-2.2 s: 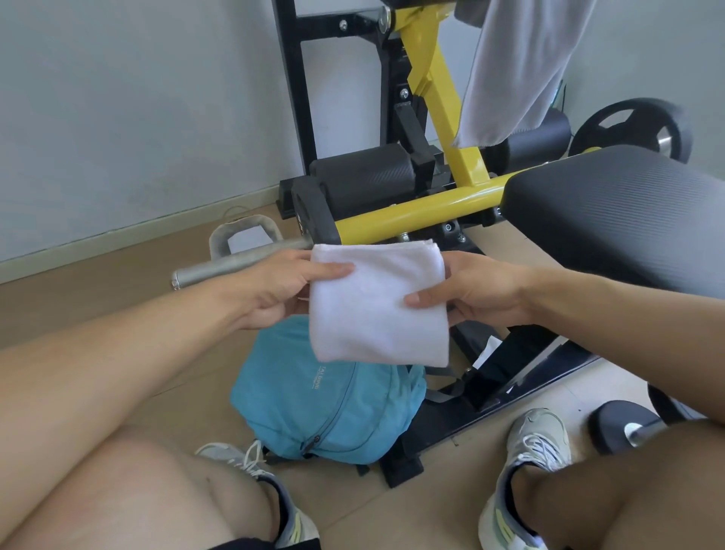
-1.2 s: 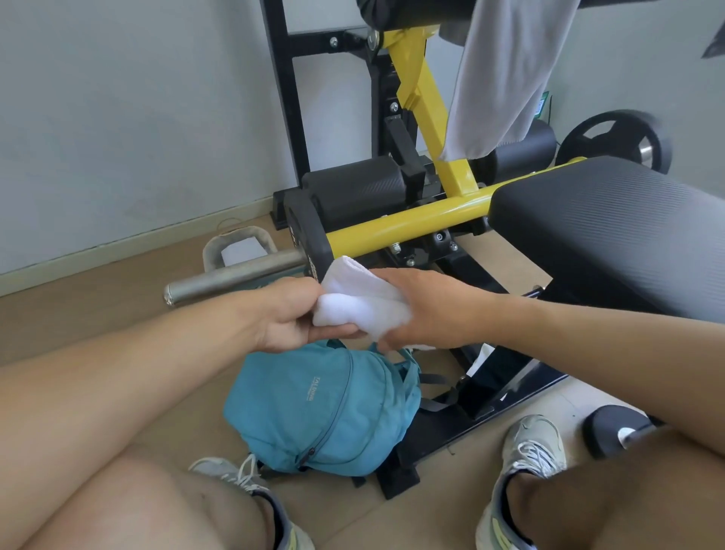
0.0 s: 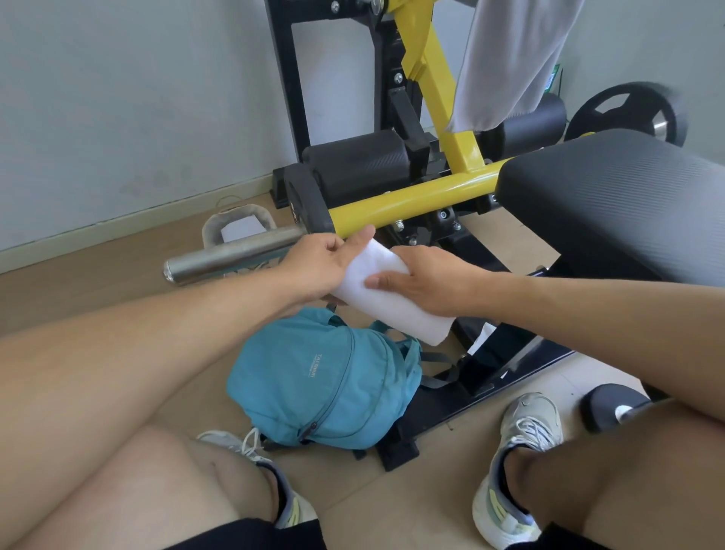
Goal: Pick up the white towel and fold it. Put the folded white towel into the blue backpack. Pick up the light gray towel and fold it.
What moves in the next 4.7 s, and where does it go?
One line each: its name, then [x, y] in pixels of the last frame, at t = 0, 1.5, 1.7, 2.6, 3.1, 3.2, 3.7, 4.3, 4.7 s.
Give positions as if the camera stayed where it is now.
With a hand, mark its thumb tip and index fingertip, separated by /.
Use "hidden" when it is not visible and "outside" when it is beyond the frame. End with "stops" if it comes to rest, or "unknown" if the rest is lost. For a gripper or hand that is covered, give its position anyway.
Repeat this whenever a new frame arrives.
white towel: [387, 299] [345, 342] [362, 347] [346, 359] [350, 366] [349, 364] hidden hidden hidden
light gray towel: [512, 52] [512, 52] [512, 52] [512, 52] [512, 52] [512, 52] [512, 52] [512, 52] outside
blue backpack: [324, 380] [311, 369] [322, 365] [321, 349] [322, 346] [324, 346] [327, 372] stops
left hand: [373, 224]/[347, 264] [312, 360]/[313, 349] [300, 341]/[305, 335] [322, 329]/[317, 345] [327, 333]/[321, 349] [330, 338]/[327, 354] [359, 310]/[359, 322] [433, 128]/[442, 123] [439, 136]/[442, 122]
right hand: [364, 277]/[388, 284] [343, 319]/[322, 342] [360, 323]/[343, 347] [333, 355]/[350, 364] [341, 371]/[353, 363] [338, 369]/[347, 360] [435, 272]/[428, 271] [461, 68]/[495, 40] [481, 36]/[552, 19]

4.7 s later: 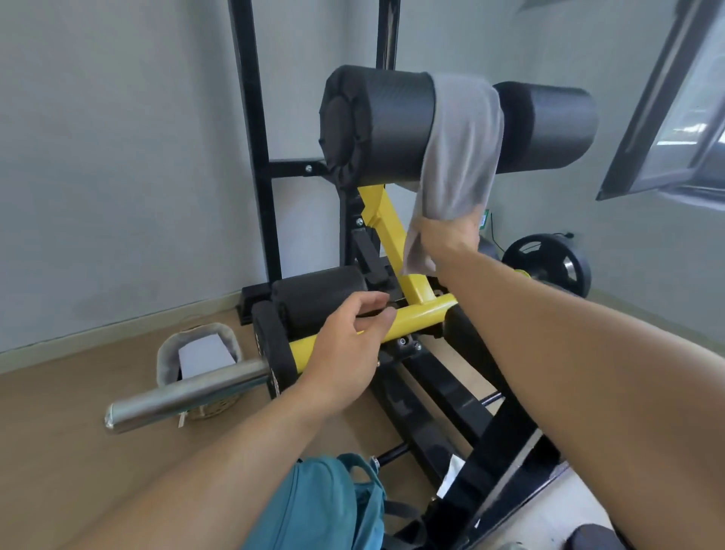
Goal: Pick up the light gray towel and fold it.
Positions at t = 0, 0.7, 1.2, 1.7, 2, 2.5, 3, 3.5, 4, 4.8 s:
light gray towel: [458, 164] [421, 249] [332, 425] [292, 454] [314, 427] [331, 394] [327, 456] [329, 422] [334, 414] [301, 430]
left hand: [388, 304]/[390, 290] [369, 298]/[364, 291] [335, 371]/[344, 353] [304, 395]/[309, 367] [254, 356]/[267, 360] [255, 346]/[242, 383] [314, 359]/[312, 377] [315, 388]/[319, 382] [296, 381]/[297, 366] [287, 362]/[293, 355]
right hand: [418, 220]/[469, 210] [369, 360]/[382, 366] [355, 337]/[352, 307] [319, 399]/[344, 387] [373, 360]/[368, 359] [387, 359]/[396, 375] [294, 395]/[312, 401] [315, 368]/[316, 377] [352, 372]/[357, 376] [312, 400]/[303, 378]

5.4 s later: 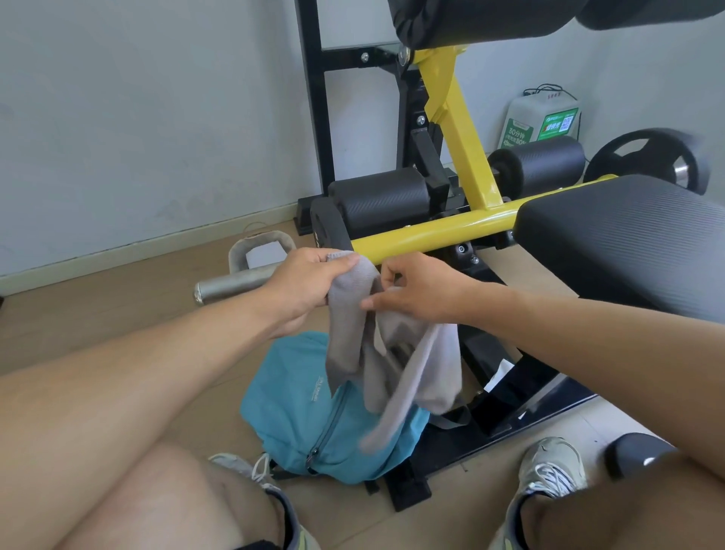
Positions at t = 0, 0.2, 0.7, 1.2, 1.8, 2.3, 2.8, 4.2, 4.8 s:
light gray towel: [391, 346] [397, 359] [385, 360] [395, 356] [397, 356] [379, 332] [390, 337] [367, 333] [371, 338]
left hand: [355, 258]/[367, 267] [349, 261]/[363, 269] [354, 265]/[374, 270] [365, 258]/[385, 277] [370, 274]/[388, 278] [313, 239]/[325, 258] [317, 253]/[325, 270] [358, 244]/[373, 257] [357, 261]/[359, 263]
right hand: [359, 305]/[395, 296] [372, 340]/[379, 327] [371, 261]/[376, 263] [362, 272]/[376, 275] [363, 274]/[377, 277] [448, 342]/[452, 329] [478, 279]/[478, 278] [367, 255]/[374, 259] [400, 274]/[411, 270]

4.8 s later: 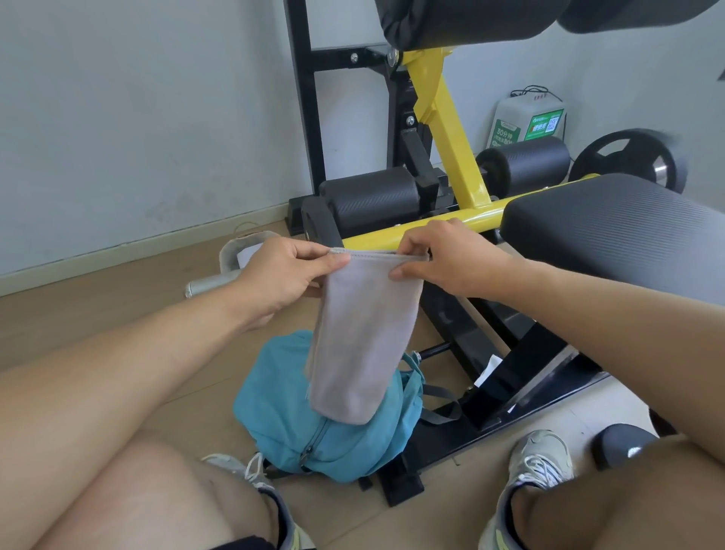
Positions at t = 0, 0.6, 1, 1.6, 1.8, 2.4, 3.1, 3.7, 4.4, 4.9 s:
light gray towel: [362, 335] [362, 347] [341, 318] [361, 337] [373, 324] [353, 319] [355, 348] [346, 342] [347, 362] [362, 314]
left hand: [347, 258]/[349, 261] [357, 246]/[337, 271] [353, 277]/[351, 250] [347, 281]/[360, 249] [326, 281]/[344, 260] [285, 261]/[294, 259] [372, 244]/[361, 287] [371, 268]/[366, 287] [365, 270]/[352, 294] [325, 297]/[284, 310]
right hand: [390, 271]/[401, 267] [354, 348]/[364, 332] [388, 328]/[379, 276] [378, 344]/[386, 327] [394, 338]/[385, 317] [433, 339]/[422, 339] [375, 281]/[374, 275] [374, 284]/[373, 283] [393, 297]/[385, 296] [443, 244]/[441, 249]

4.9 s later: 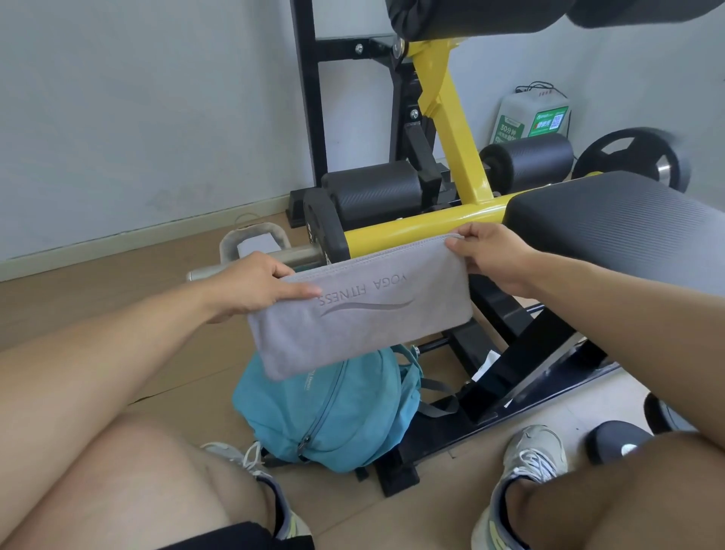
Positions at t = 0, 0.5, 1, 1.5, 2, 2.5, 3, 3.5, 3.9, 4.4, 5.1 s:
light gray towel: [362, 306] [383, 298] [361, 331] [380, 333] [379, 323] [352, 327] [376, 294] [379, 328] [378, 314] [390, 330] [385, 324]
left hand: [327, 288]/[285, 301] [317, 265]/[310, 268] [352, 274]/[346, 271] [348, 279]/[362, 277] [344, 324]/[357, 291] [355, 278]/[347, 294] [352, 279]/[348, 273] [375, 275]/[348, 243] [387, 269]/[351, 228] [380, 310]/[365, 292] [372, 292]/[356, 299]
right hand: [445, 238]/[443, 243] [461, 236]/[458, 243] [365, 252]/[372, 254] [344, 262]/[356, 259] [379, 310]/[351, 257] [389, 325]/[383, 310] [401, 264]/[395, 265] [350, 312]/[351, 260] [353, 330]/[357, 274] [367, 339]/[370, 301] [383, 325]/[370, 295]

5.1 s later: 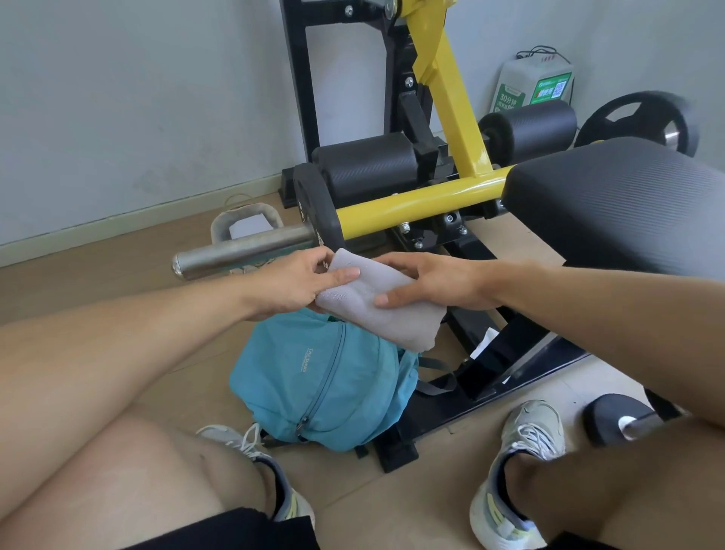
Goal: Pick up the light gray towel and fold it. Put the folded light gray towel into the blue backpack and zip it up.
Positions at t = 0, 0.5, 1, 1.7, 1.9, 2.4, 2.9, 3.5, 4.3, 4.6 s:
light gray towel: [379, 304] [444, 338] [434, 354] [352, 350] [366, 368] [375, 381] [386, 384] [354, 382] hidden hidden
blue backpack: [323, 380] [346, 384] [341, 371] [319, 364] [324, 362] [334, 367] [341, 367] [340, 362] [332, 367] [320, 366]
left hand: [365, 271]/[349, 279] [383, 350]/[361, 331] [344, 358]/[335, 356] [322, 339]/[324, 347] [332, 347]/[330, 348] [372, 380]/[355, 359] [386, 387]/[364, 366] [351, 360]/[349, 358] [368, 355]/[356, 363] [347, 363]/[322, 368]
right hand: [378, 304]/[364, 273] [437, 344]/[419, 317] [436, 351]/[410, 334] [347, 340]/[370, 322] [370, 356]/[391, 344] [396, 361]/[389, 373] [407, 383]/[405, 388] [388, 363]/[388, 372] [356, 376]/[358, 386] [388, 327]/[384, 344]

